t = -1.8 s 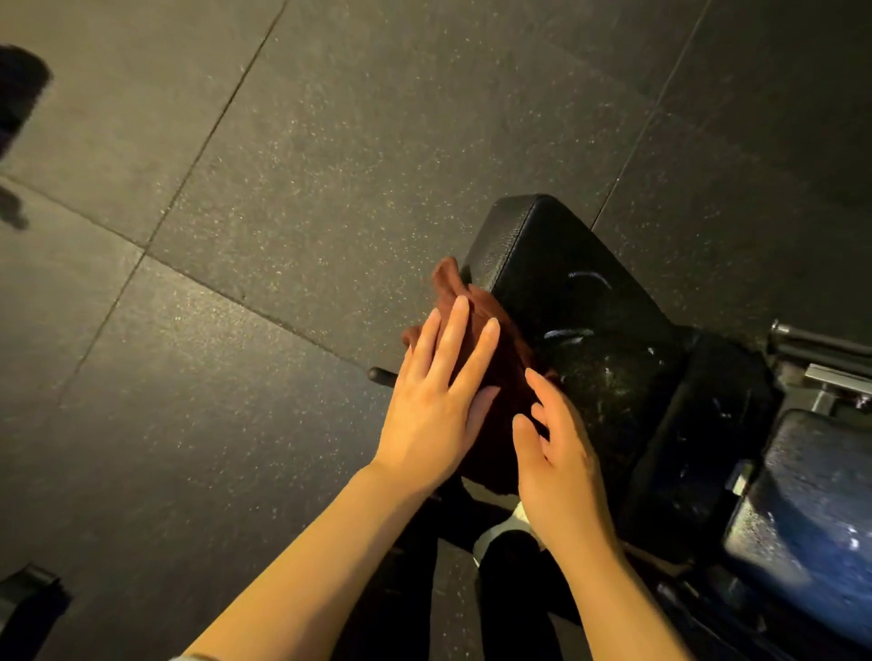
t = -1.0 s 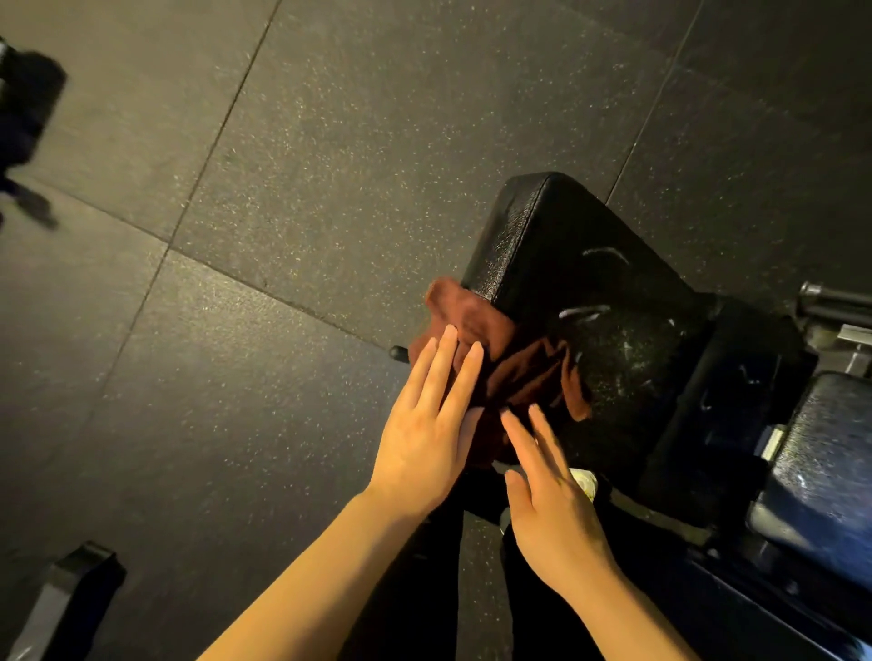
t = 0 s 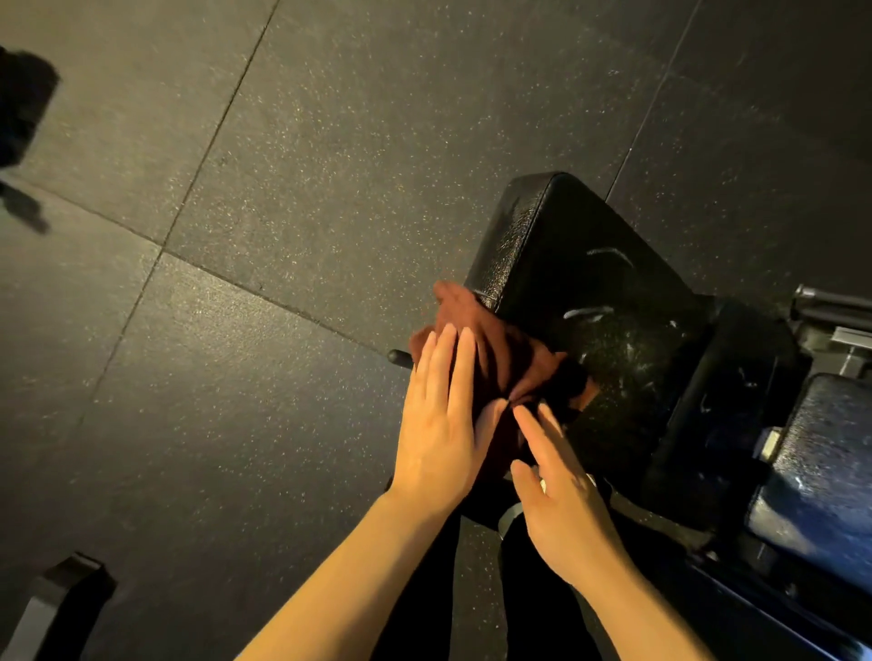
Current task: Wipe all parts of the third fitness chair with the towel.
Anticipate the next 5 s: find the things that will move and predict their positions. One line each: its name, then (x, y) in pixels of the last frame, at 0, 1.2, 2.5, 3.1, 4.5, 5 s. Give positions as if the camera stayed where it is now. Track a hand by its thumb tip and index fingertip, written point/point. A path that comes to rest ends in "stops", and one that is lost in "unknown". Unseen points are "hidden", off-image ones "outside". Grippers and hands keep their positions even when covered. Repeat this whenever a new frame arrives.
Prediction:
brown towel: (496, 371) (543, 285) (503, 385) (494, 376) (511, 422) (549, 430)
left hand: (496, 395)/(464, 330) (567, 251)/(581, 197) (499, 402)/(496, 365) (500, 416)/(505, 376) (513, 436)/(510, 375) (551, 448)/(560, 418)
right hand: (514, 457)/(511, 396) (524, 401)/(529, 334) (531, 428)/(530, 381) (507, 438)/(530, 384) (511, 453)/(542, 400) (539, 450)/(572, 422)

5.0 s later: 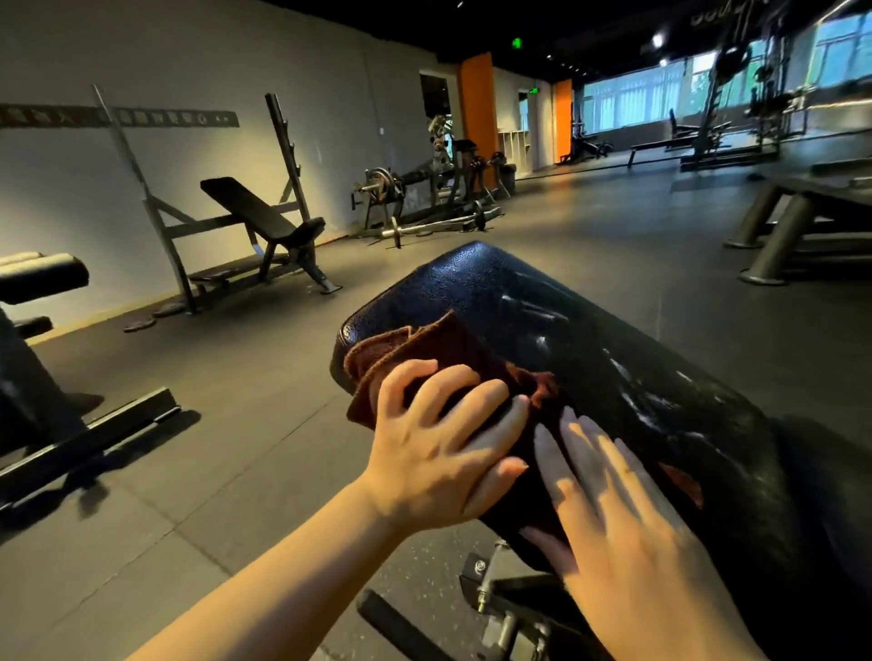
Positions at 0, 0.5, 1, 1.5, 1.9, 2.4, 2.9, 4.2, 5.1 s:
brown towel: (511, 416) (613, 503) (442, 387) (515, 437) (665, 537) (415, 380) (461, 399) (715, 589) outside
left hand: (518, 438)/(518, 388) (601, 536)/(607, 463) (418, 390)/(419, 323) (527, 502)/(521, 409) (661, 598)/(661, 498) (399, 400)/(401, 320) (455, 434)/(446, 353) (722, 617)/(699, 538) outside
right hand: (524, 504)/(548, 412) (671, 604)/(680, 498) (441, 470)/(461, 361) (547, 552)/(554, 442) outside/(734, 548) (450, 477)/(431, 365) (522, 523)/(500, 412) outside/(821, 615) outside

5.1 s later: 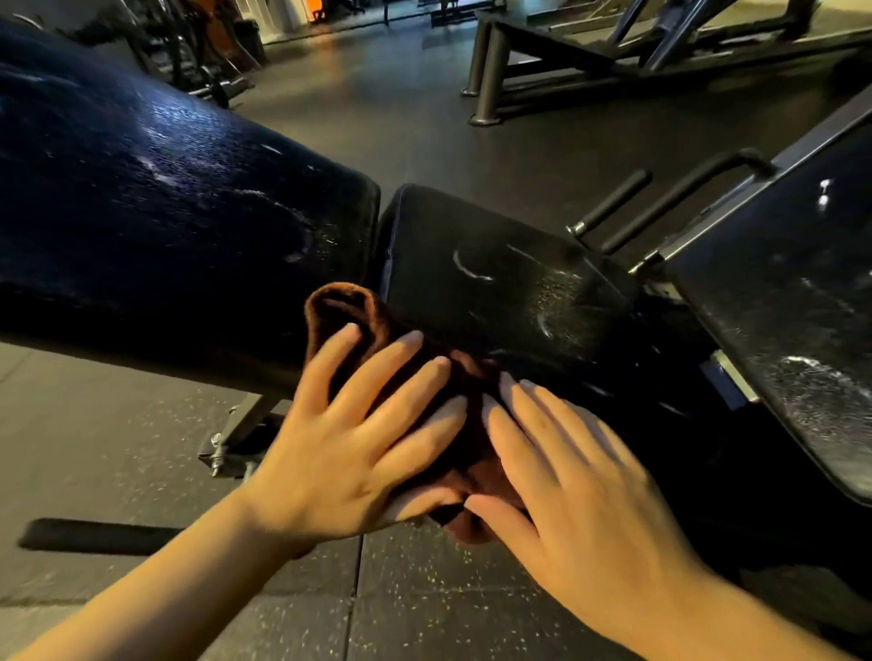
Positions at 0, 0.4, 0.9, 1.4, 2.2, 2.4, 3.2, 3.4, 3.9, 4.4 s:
brown towel: (456, 409) (501, 423) (438, 415) (428, 411) (498, 458) (599, 480) (588, 470) (611, 478) (683, 505) (635, 483)
left hand: (454, 463)/(451, 381) (481, 459)/(475, 386) (299, 370)/(293, 297) (269, 332)/(246, 266) (399, 413)/(417, 343) (477, 450)/(478, 397) (503, 457)/(501, 384) (506, 452)/(510, 385) (527, 469)/(535, 392) (503, 452)/(510, 388)
right hand: (470, 486)/(490, 404) (624, 446)/(587, 404) (421, 482)/(405, 397) (429, 483)/(399, 414) (471, 484)/(443, 412) (576, 509)/(578, 448) (562, 496)/(572, 421) (518, 497)/(531, 421) (672, 525)/(687, 465) (560, 525)/(554, 438)

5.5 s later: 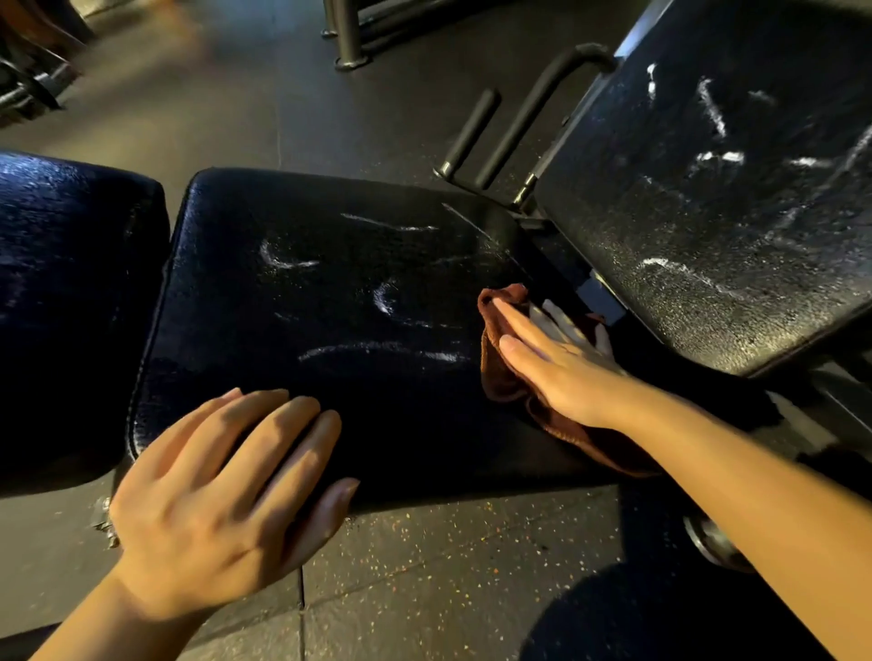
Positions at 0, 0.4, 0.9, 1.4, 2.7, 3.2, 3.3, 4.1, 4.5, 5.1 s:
brown towel: (552, 375) (536, 299) (451, 397) (524, 317) (307, 326) (514, 314) (483, 305) (501, 315) (347, 391) (281, 310)
left hand: (340, 462)/(317, 408) (337, 458)/(325, 405) (341, 452)/(324, 405) (340, 453)/(331, 411) (281, 427)/(254, 355) (292, 415)/(290, 396) (290, 414)/(290, 393) (289, 406)/(281, 379) (255, 418)/(235, 355) (227, 447)/(226, 414)
right hand: (503, 335)/(497, 298) (506, 274)/(517, 249) (402, 412)/(380, 350) (497, 302)/(494, 273) (253, 376)/(227, 294) (486, 297)/(504, 275) (453, 287)/(463, 266) (469, 304)/(485, 279) (322, 411)/(276, 357) (228, 329)/(194, 280)

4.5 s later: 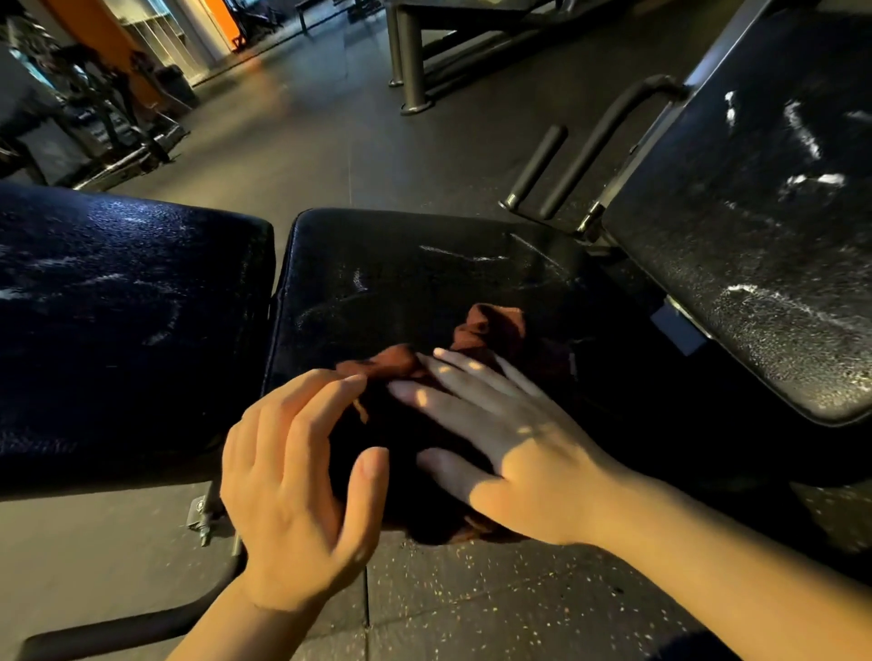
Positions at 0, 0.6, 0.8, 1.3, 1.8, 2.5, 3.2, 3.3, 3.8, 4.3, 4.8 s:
brown towel: (443, 409) (376, 333) (408, 335) (470, 336) (593, 352) (607, 343) (476, 398) (429, 404) (111, 389) (40, 338) outside
left hand: (372, 428)/(349, 372) (353, 451)/(341, 423) (351, 444)/(352, 421) (387, 421)/(377, 432) (427, 483)/(409, 416) (432, 476)/(409, 416) (404, 482)/(397, 414) (350, 492)/(349, 416) (29, 496)/(0, 415) outside outside
right hand: (423, 426)/(379, 375) (334, 350)/(305, 307) (391, 344)/(373, 304) (430, 346)/(425, 308) (557, 335)/(559, 309) (580, 326)/(571, 303) (429, 402)/(412, 344) (377, 420)/(355, 350) (54, 382)/(26, 345) outside outside

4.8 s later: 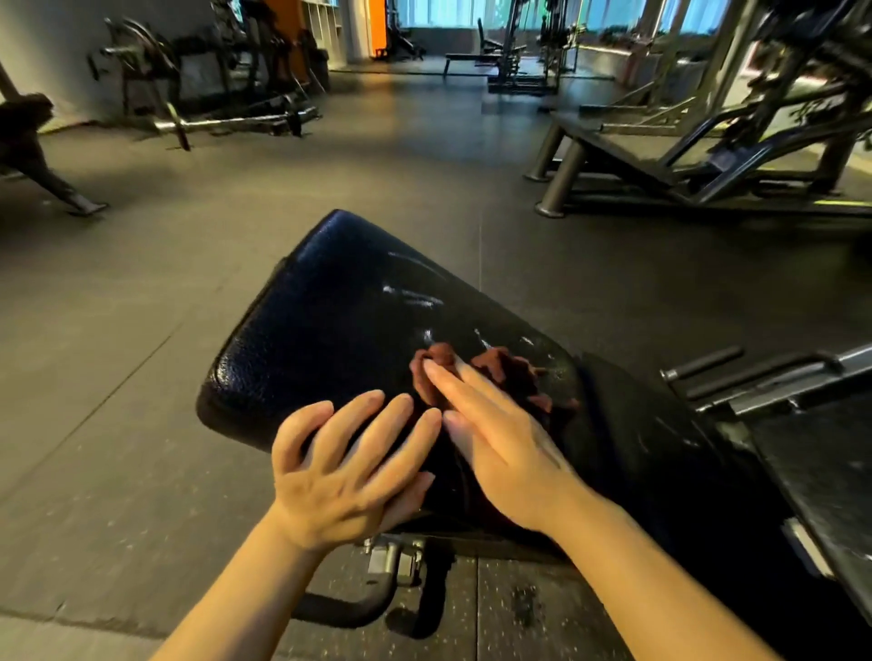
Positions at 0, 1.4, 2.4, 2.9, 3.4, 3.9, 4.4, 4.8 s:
brown towel: (477, 395) (380, 337) (490, 364) (510, 384) (530, 405) (391, 368) (437, 345) (526, 398)
left hand: (424, 448)/(427, 395) (314, 402)/(320, 343) (312, 400)/(316, 357) (305, 403)/(311, 361) (306, 401)/(310, 357) (309, 408)/(312, 364) (308, 404)/(315, 352) (308, 401)/(315, 354)
right hand: (446, 407)/(424, 355) (369, 367)/(328, 327) (461, 363)/(459, 319) unknown

